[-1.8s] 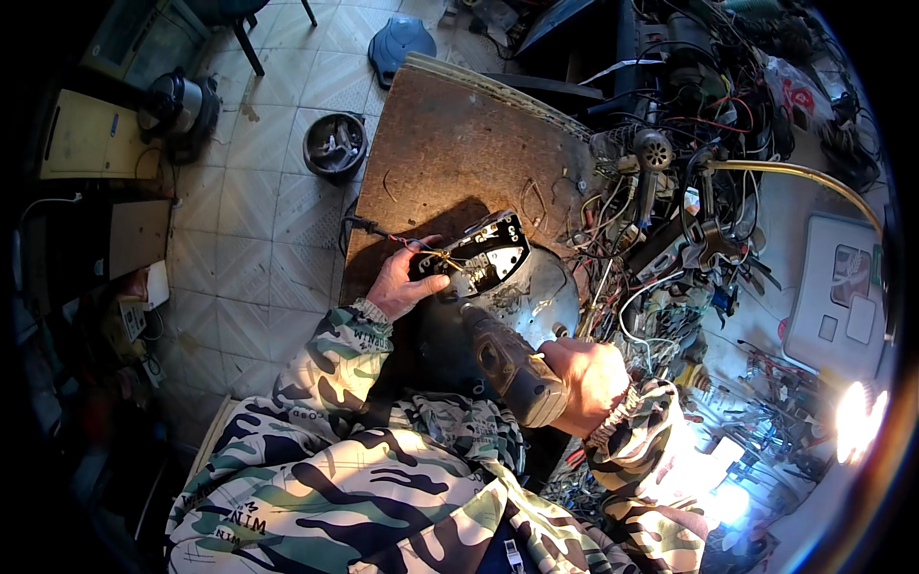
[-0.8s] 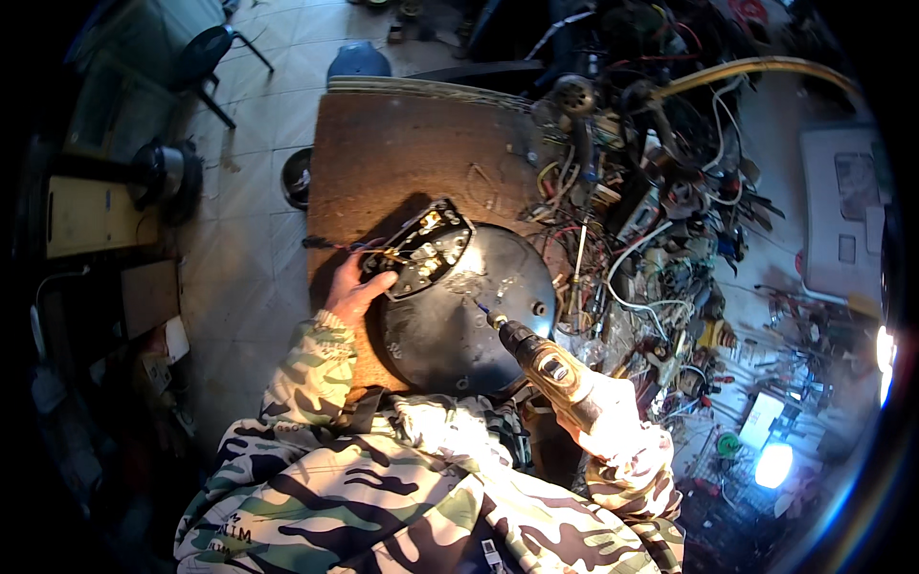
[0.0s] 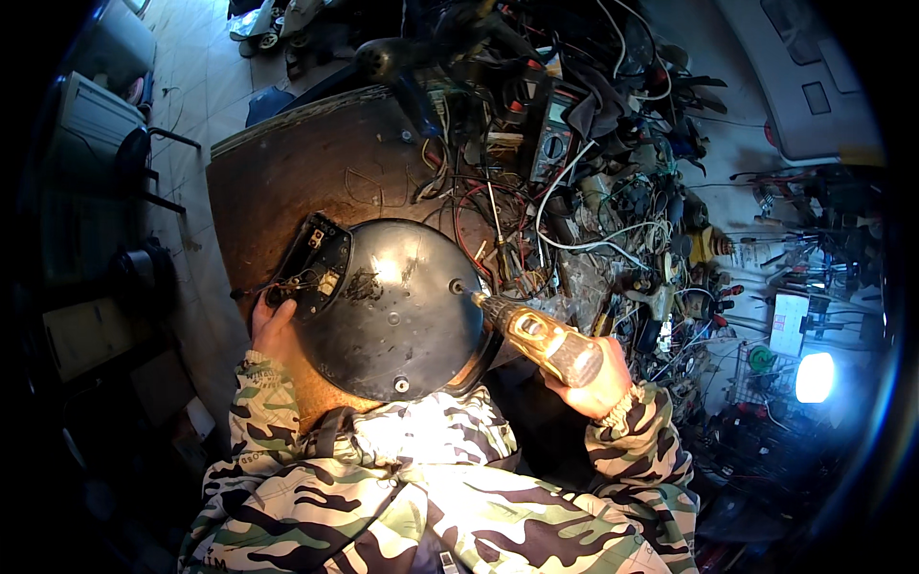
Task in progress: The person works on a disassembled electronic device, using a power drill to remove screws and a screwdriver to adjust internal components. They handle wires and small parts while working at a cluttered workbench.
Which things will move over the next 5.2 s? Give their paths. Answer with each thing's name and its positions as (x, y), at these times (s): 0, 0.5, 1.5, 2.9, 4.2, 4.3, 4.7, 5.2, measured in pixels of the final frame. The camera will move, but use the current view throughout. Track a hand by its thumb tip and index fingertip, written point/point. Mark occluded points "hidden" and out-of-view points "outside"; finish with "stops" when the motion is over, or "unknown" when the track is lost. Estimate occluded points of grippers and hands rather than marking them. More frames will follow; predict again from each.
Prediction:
cordless power drill: (541, 339) (515, 319) (513, 300) (519, 416) (407, 454) (413, 452) (408, 454) (418, 459)
right hand: (547, 378)/(546, 350) (547, 351)/(546, 330) (549, 326)/(546, 308) (534, 440)/(525, 406) (449, 465)/(467, 433) (466, 466)/(473, 436) (455, 462)/(471, 435) (458, 470)/(479, 445)

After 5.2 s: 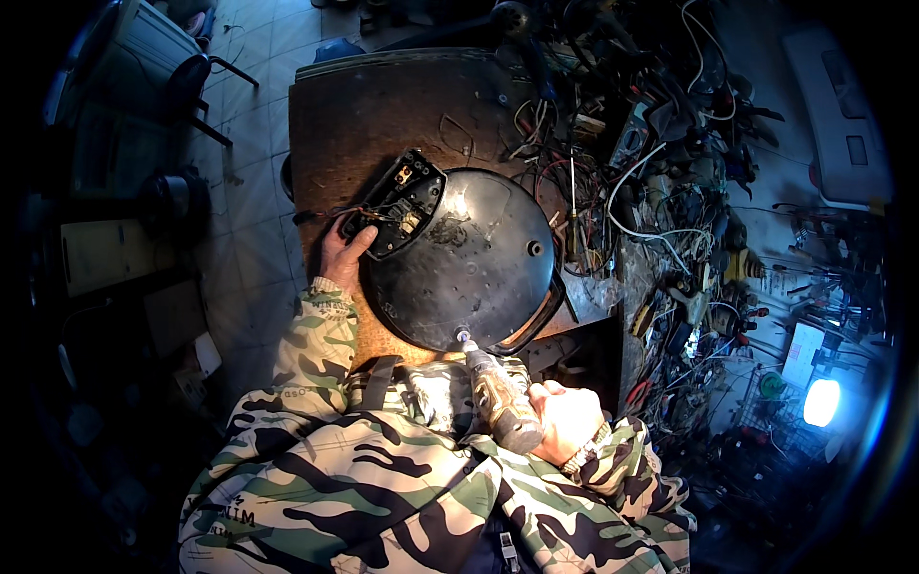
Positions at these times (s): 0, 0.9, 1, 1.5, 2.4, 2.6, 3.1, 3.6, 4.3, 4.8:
cordless power drill: (501, 400) (542, 416) (549, 412) (638, 336) (651, 269) (655, 279) stops
round black electric cooker: (457, 257) (454, 255) (454, 254) (455, 254) (447, 254) (452, 254) (461, 255) (480, 265) (477, 276) (466, 262)
left hand: (372, 229)/(365, 207) (369, 226)/(364, 205) (369, 225)/(365, 205) (345, 262)/(340, 247) (382, 290)/(371, 273) (389, 286)/(379, 269) (396, 281)/(381, 274) (412, 289)/(416, 275) (344, 272)/(336, 245) (362, 224)/(366, 204)
right hand: (512, 426)/(536, 403) (538, 445)/(552, 414) (543, 441)/(555, 415) (608, 358)/(624, 339) (638, 292)/(659, 274) (604, 295)/(622, 274) (500, 358)/(515, 309) (530, 344)/(539, 311) (533, 369)/(555, 307) (500, 341)/(502, 314)

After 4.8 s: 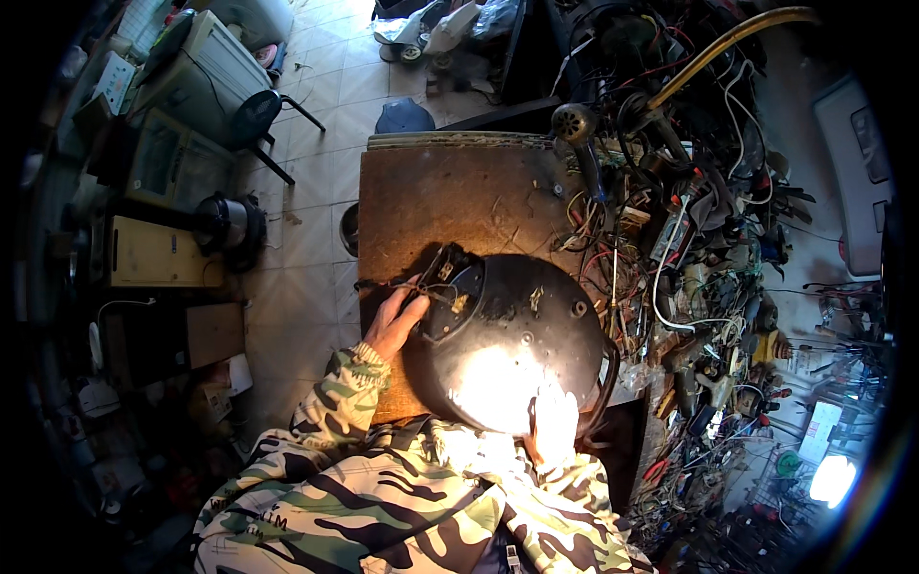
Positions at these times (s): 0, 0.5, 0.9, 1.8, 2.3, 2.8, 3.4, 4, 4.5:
wire bundle with small switch: (416, 287) (416, 287) (409, 317) (428, 327) hidden hidden hidden (423, 331) (426, 326)
left hand: (422, 298)/(425, 277) (423, 326)/(422, 281) (440, 349)/(439, 308) (432, 337)/(442, 331) (432, 346)/(432, 338) (407, 327)/(402, 308) (424, 356)/(417, 348) (428, 344)/(417, 342) (424, 340)/(419, 341)
right hand: (531, 414)/(537, 390) (520, 405)/(521, 385) (472, 365)/(479, 342) (445, 348)/(460, 323) (458, 344)/(458, 329) (460, 350)/(459, 335) (449, 348)/(451, 319) (438, 333)/(443, 329) (436, 327)/(445, 330)

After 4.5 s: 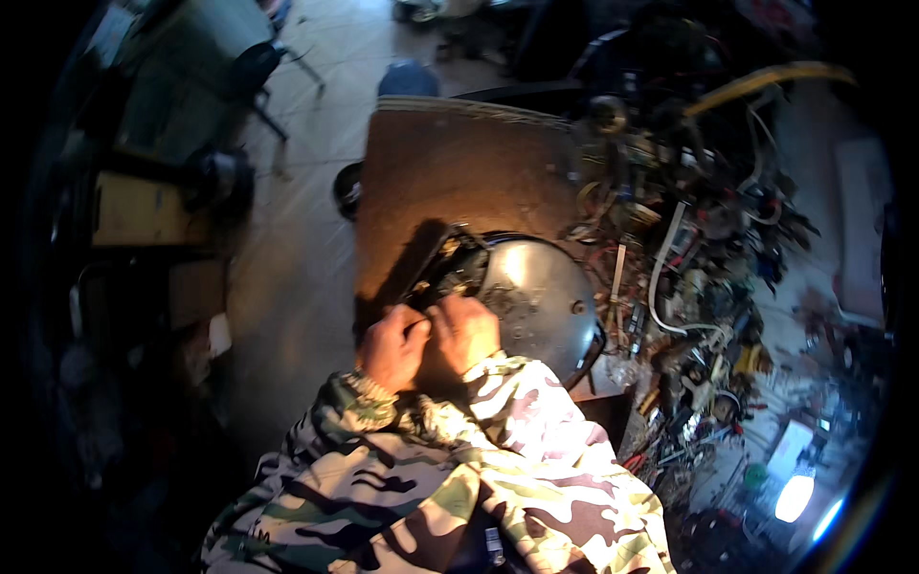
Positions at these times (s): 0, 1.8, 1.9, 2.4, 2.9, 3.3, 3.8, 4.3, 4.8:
metal wire-stripper pliers: hidden (811, 380) (811, 380) (811, 380) (811, 380) (811, 380) (796, 403) (685, 373) (539, 369)
wire bundle with small switch: (427, 310) (365, 275) (371, 276) (373, 282) hidden hidden hidden (408, 297) (428, 315)
wide paint brush: hidden (689, 374) (689, 377) (714, 369) stops
left hand: (421, 323)/(415, 323) (367, 281)/(367, 286) (382, 276)/(381, 281) (407, 267)/(405, 273) (449, 259)/(445, 266) (467, 254)/(463, 262) (446, 264)/(441, 273) (399, 309)/(399, 315) (420, 336)/(419, 320)
right hand: (435, 309)/(444, 313) (653, 420)/(649, 419) (673, 400)/(666, 398) (677, 379)/(689, 371) (727, 416)/(726, 413) (799, 397)/(799, 403) (800, 398)/(795, 392) (653, 392)/(643, 378) (521, 396)/(513, 397)

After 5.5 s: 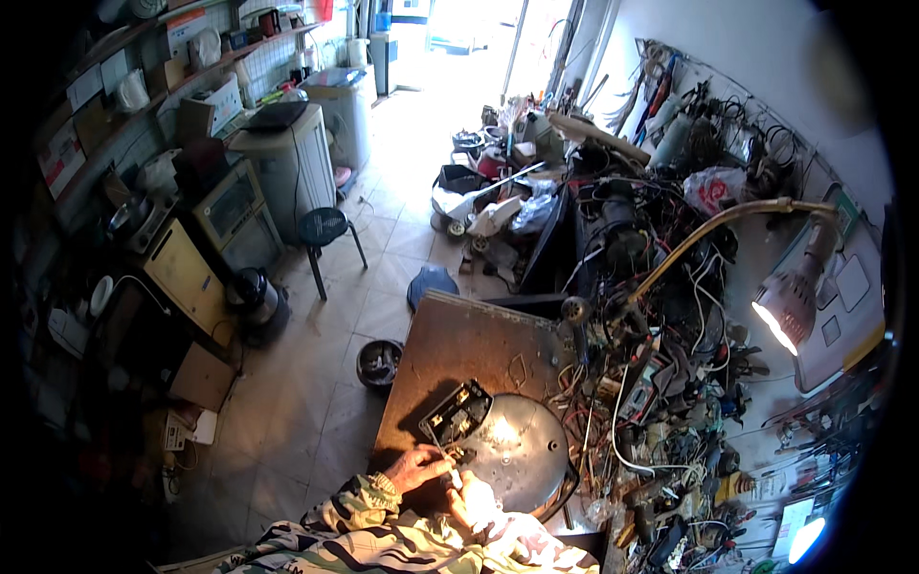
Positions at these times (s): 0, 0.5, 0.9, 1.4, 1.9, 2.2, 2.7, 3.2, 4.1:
metal wire-stripper pliers: (449, 466) (461, 457) (469, 469) (452, 459) (448, 461) (447, 459) (446, 460) (454, 472) (510, 460)
wire bundle with small switch: (449, 455) (434, 452) (435, 447) (436, 444) (436, 447) (435, 446) (433, 446) stops
left hand: (446, 466)/(451, 465) (421, 464)/(421, 450) (419, 448)/(417, 448) (429, 447)/(427, 445) (429, 448)/(429, 448) (429, 448)/(429, 448) (427, 448)/(425, 449) (408, 450)/(406, 435) (420, 449)/(413, 451)
right hand: (448, 491)/(459, 483) (455, 499)/(448, 491) (474, 506)/(473, 505) (460, 488)/(453, 496) (452, 491)/(440, 491) (451, 491)/(446, 496) (452, 490)/(446, 492) (467, 506)/(461, 506) (512, 481)/(542, 459)

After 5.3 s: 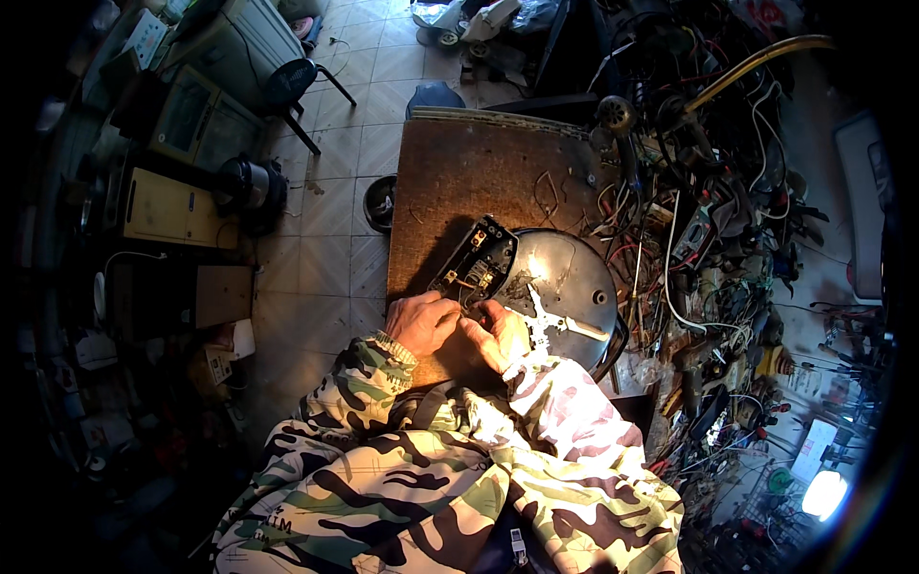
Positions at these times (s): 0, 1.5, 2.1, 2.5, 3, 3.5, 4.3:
metal wire-stripper pliers: (547, 323) (547, 323) (547, 323) (549, 324) (518, 334) stops
left hand: (454, 314)/(454, 307) (468, 319)/(472, 317) (479, 319)/(460, 305) (472, 320)/(456, 301) (466, 321)/(455, 302) (465, 323)/(456, 302) (481, 328)/(467, 302)
right hand: (465, 324)/(476, 313) (478, 310)/(463, 317) (537, 363)/(584, 312) (560, 357)/(569, 340) (537, 363)/(544, 349) stops

